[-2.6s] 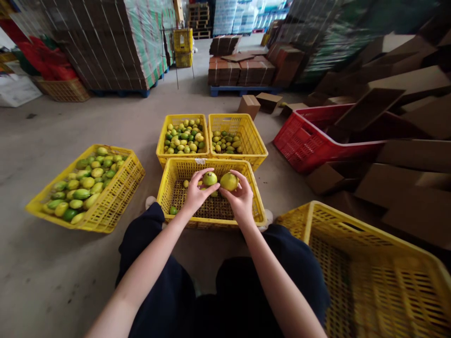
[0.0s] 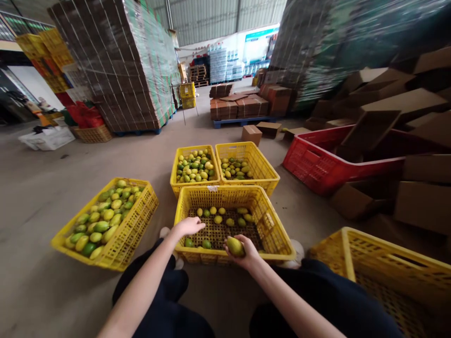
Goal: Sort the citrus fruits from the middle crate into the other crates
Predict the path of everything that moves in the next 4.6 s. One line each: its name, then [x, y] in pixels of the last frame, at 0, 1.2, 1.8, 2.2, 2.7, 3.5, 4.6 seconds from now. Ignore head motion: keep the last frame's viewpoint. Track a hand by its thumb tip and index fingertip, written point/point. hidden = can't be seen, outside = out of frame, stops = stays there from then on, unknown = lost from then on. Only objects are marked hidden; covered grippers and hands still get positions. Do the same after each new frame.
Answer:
large yellow citrus fruit: [235, 247] [258, 255] [258, 255] [258, 255] [258, 255] [258, 255] hidden
large yellow-green citrus fruit: [242, 211] [242, 211] [240, 214] [239, 217] [245, 217] [269, 216] [269, 226]
left hand: [205, 225]/[200, 226] [197, 234]/[195, 231] [200, 232]/[199, 229] [194, 236]/[193, 232] [193, 232]/[190, 228] [209, 236]/[206, 238] [228, 209]/[223, 204]

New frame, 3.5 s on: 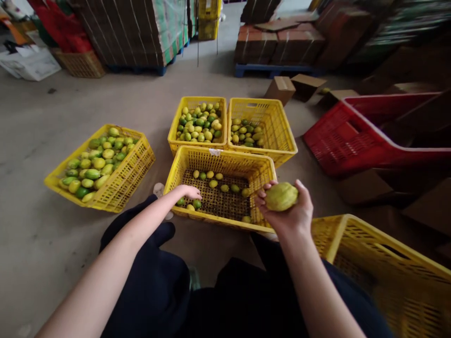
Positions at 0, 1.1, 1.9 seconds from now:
large yellow-green citrus fruit: [281, 196] [276, 205] [261, 194]
small yellow citrus fruit: [219, 177] [226, 171] [236, 171]
left hand: [202, 199]/[200, 199] [228, 175]/[225, 169] [232, 174]/[237, 168]
right hand: [296, 180]/[278, 179] [278, 194]/[268, 196] [261, 175]/[253, 179]

